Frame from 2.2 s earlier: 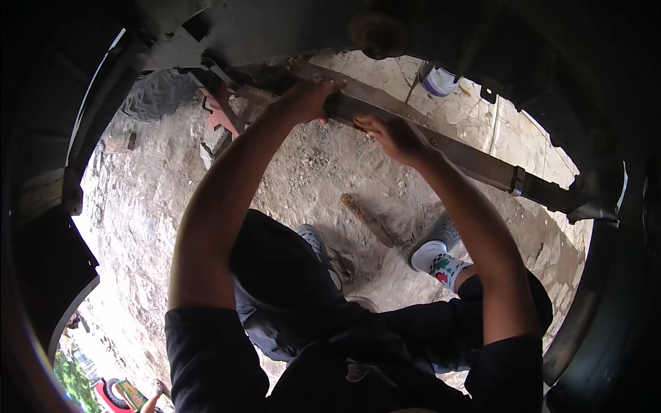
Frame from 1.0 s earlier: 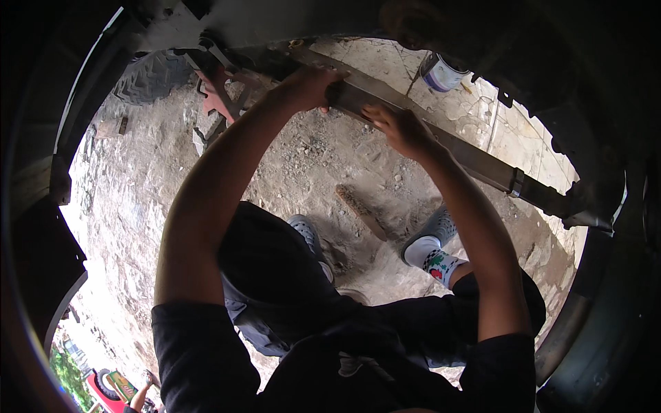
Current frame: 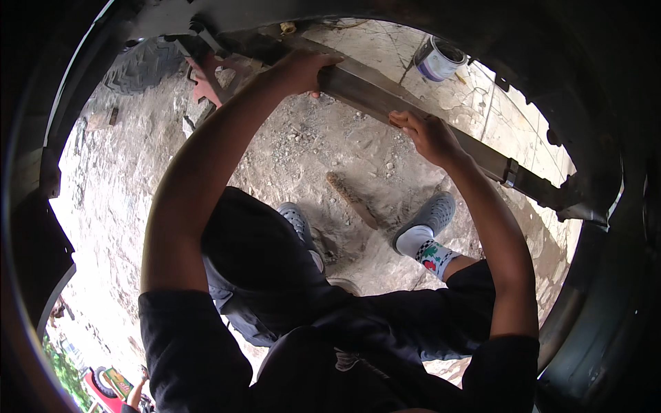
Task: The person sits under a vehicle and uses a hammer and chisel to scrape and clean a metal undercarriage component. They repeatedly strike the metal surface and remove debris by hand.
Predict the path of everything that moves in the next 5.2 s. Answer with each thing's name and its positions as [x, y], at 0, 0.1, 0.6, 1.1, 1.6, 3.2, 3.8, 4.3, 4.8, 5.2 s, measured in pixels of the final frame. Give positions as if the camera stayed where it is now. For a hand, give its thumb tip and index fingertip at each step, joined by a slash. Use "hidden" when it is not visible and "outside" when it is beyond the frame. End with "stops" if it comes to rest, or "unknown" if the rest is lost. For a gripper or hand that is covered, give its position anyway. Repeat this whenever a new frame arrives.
folded reddish sandpaper: [397, 121] [382, 109] [391, 115] [348, 93] [358, 96] [366, 105] [336, 80] [375, 89] [395, 103] [341, 75]
right hand: [402, 128]/[395, 113] [390, 119]/[383, 105] [397, 125]/[391, 109] [354, 102]/[350, 88] [362, 106]/[357, 93] [374, 114]/[367, 98] [349, 94]/[345, 79] [383, 102]/[379, 88] [398, 110]/[392, 96] [354, 87]/[349, 74]

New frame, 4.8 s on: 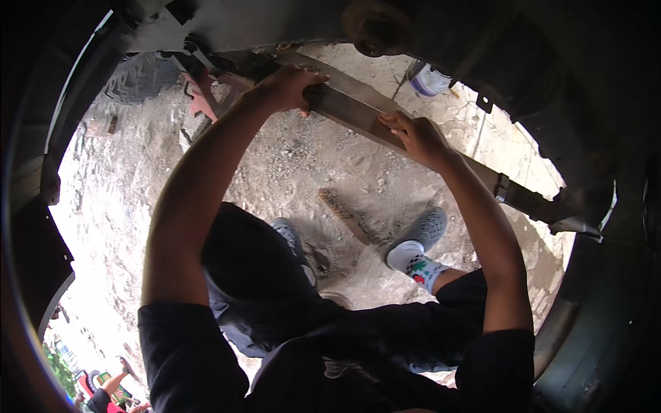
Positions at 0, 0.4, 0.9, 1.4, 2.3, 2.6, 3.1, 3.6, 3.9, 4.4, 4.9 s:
wooden-handled wire brush: [344, 216] [344, 216] [344, 216] [344, 216] [344, 216] [340, 213] [344, 217] [372, 173] [438, 161] [364, 122] [335, 95]
folded reddish sandpaper: [386, 122] [333, 94] [389, 120] [333, 207] [327, 203] [310, 208] [300, 201] [301, 191] [301, 189] [298, 185] [288, 184]
left hand: [302, 114]/[328, 76] [304, 114]/[329, 77] [307, 103]/[327, 76] [329, 199]/[325, 192] [320, 197]/[322, 194] [308, 199]/[311, 197] [296, 196]/[304, 196] [297, 188]/[302, 186] [297, 188]/[305, 187] [295, 184]/[302, 182] [282, 180]/[290, 180]
right hand: [389, 129]/[383, 115] [346, 106]/[341, 93] [395, 135]/[394, 118] [338, 206]/[338, 200] [348, 217]/[355, 207] [348, 235]/[359, 224] [344, 234]/[359, 227] [375, 196]/[384, 175] [417, 186]/[441, 160] [336, 149]/[370, 120] [314, 108]/[342, 85]

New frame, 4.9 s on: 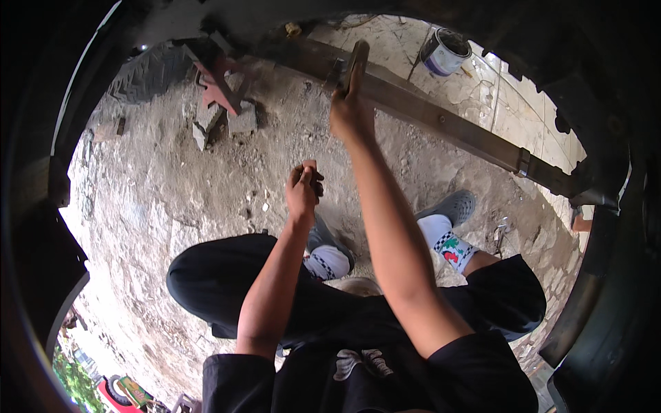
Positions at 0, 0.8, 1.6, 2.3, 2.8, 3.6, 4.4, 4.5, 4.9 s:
wooden-handled wire brush: [354, 74] [368, 97] [360, 76] [361, 87] [368, 84] [380, 57] [422, 106] [418, 87] [427, 108]
left hand: [303, 164]/[311, 164] [303, 167]/[310, 166] [296, 163]/[304, 162] [296, 163]/[304, 162] [295, 161]/[303, 160] [311, 157]/[318, 157] [311, 162]/[316, 162] [313, 163]/[318, 164] [316, 160]/[322, 158]
right hand: [332, 89]/[359, 64] [339, 121]/[367, 87] [328, 103]/[355, 68] [321, 127]/[348, 88] [325, 128]/[349, 88] [340, 89]/[364, 57] [372, 143]/[392, 107] [377, 123]/[396, 90] [373, 147]/[399, 111]

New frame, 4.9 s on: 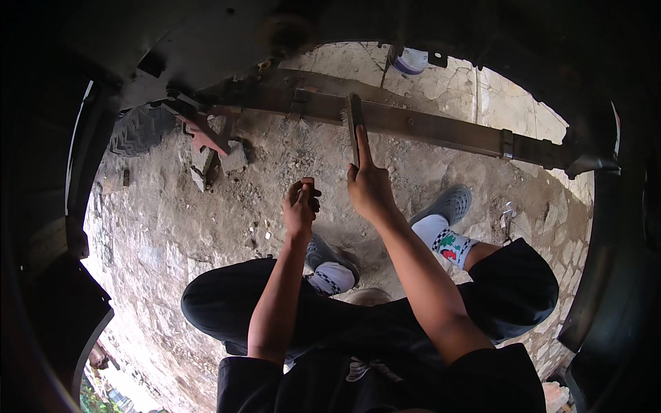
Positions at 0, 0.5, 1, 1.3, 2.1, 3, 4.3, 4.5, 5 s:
wooden-handled wire brush: [355, 129] [324, 127] [360, 120] [352, 114] [396, 120] [402, 151] [405, 111] [401, 106] [396, 109]
folded reddish sandpaper: [308, 184] [301, 184] [309, 187] [305, 183] [329, 193] [333, 184] [334, 187] [337, 181] [340, 180]
left hand: [304, 185]/[310, 182] [298, 185]/[305, 183] [305, 187]/[312, 184] [306, 183]/[312, 179] [327, 192]/[332, 190] [330, 186]/[333, 182] [333, 189]/[335, 185] [337, 185]/[339, 180] [339, 183]/[341, 177]
right hand: [350, 165]/[369, 124] [314, 160]/[334, 123] [357, 156]/[364, 115] [360, 151]/[361, 107] [402, 156]/[403, 115] [403, 187]/[408, 141] [405, 151]/[418, 112] [403, 139]/[414, 101] [397, 136]/[409, 102]

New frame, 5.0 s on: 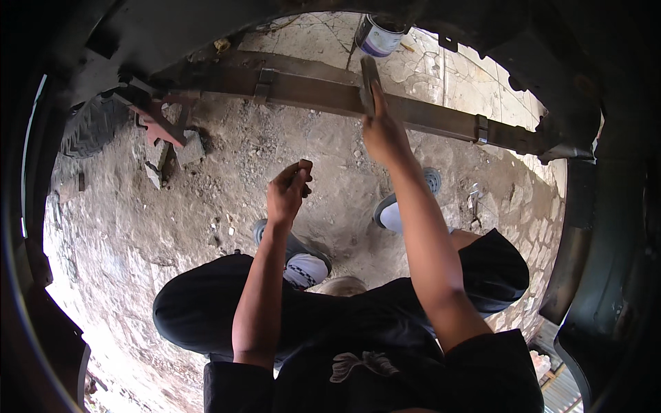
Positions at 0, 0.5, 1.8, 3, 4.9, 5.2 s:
wooden-handled wire brush: [370, 90] [363, 87] [333, 183] [333, 211] stops
folded reddish sandpaper: [305, 166] [301, 169] [275, 165] [400, 141] [362, 145] [373, 127]
left hand: [304, 170]/[305, 163] [297, 172]/[300, 166] [273, 167]/[273, 161] [398, 126]/[398, 136] [358, 132]/[354, 131] [361, 118]/[360, 120]
right hand: [367, 119]/[381, 83] [350, 123]/[373, 87] [341, 215]/[347, 172] [406, 145]/[405, 131] [367, 152]/[374, 135] [377, 137]/[388, 123]

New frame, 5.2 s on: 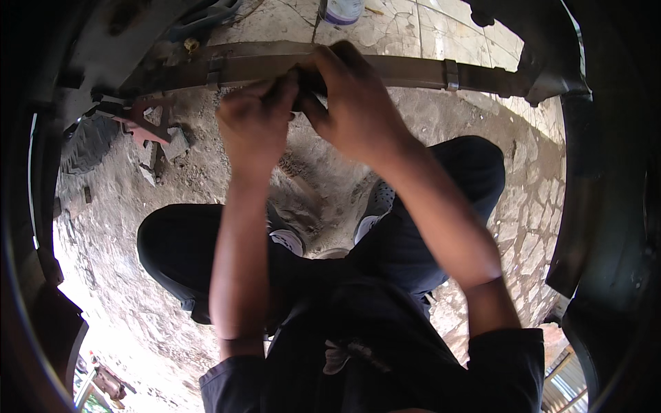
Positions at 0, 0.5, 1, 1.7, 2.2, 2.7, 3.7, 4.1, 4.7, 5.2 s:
folded reddish sandpaper: [302, 83] [365, 48] [338, 67] [344, 72] [340, 66] [296, 77] [321, 60] [315, 56] [320, 48] [320, 54]
left hand: [290, 78]/[293, 80] [308, 99]/[287, 81] [316, 95]/[301, 84] [330, 106]/[314, 88] [346, 80]/[336, 77] [294, 76]/[292, 75] [324, 64]/[319, 67] [318, 62]/[316, 61] [328, 59]/[323, 59] [327, 64]/[323, 67]
right hand: [303, 91]/[312, 75] [356, 51]/[355, 49] [349, 74]/[333, 61] [345, 76]/[345, 73] [346, 65]/[339, 54] [350, 36]/[335, 29] outside/[387, 1] outside/[380, 3] [378, 0]/[369, 0] [401, 3]/[388, 2]

